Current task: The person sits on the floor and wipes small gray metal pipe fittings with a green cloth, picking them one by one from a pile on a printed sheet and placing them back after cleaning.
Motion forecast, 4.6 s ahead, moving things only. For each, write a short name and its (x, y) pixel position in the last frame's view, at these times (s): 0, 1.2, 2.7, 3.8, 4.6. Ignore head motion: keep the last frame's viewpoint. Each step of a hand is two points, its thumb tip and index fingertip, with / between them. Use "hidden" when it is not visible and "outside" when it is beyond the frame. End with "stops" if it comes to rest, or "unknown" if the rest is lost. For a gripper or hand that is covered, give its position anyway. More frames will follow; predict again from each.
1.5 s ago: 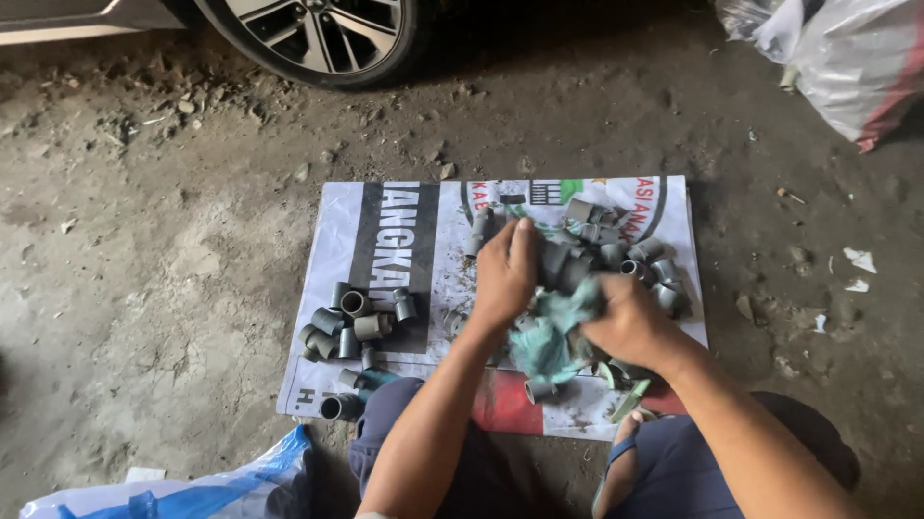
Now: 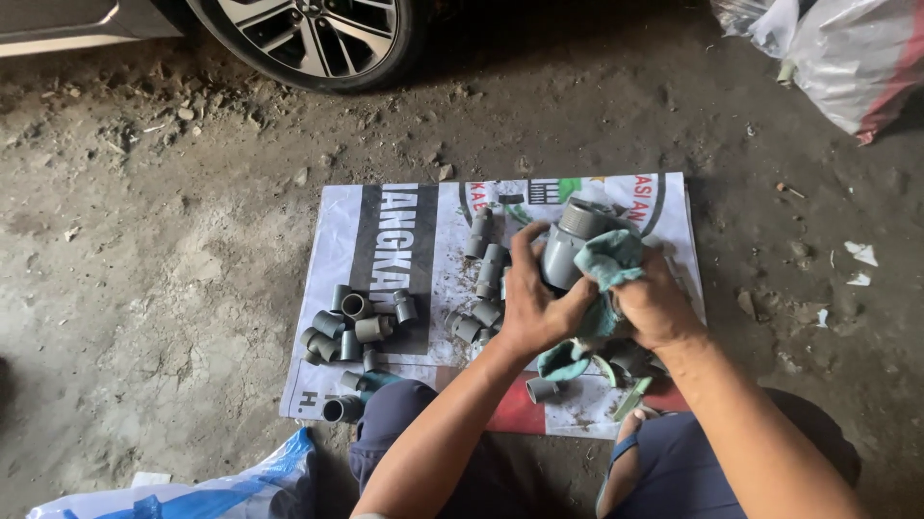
large gray threaded pipe fitting: (573, 245) (571, 265) (563, 257) (562, 246) (569, 247)
green cloth: (603, 277) (610, 286) (606, 280) (582, 298) (651, 282)
left hand: (594, 277)/(545, 224) (593, 299)/(566, 230) (585, 277)/(573, 223) (572, 290)/(542, 213) (560, 251)/(560, 233)
right hand: (577, 256)/(580, 255) (606, 275)/(610, 249) (595, 264)/(593, 235) (579, 275)/(575, 272) (733, 210)/(663, 198)

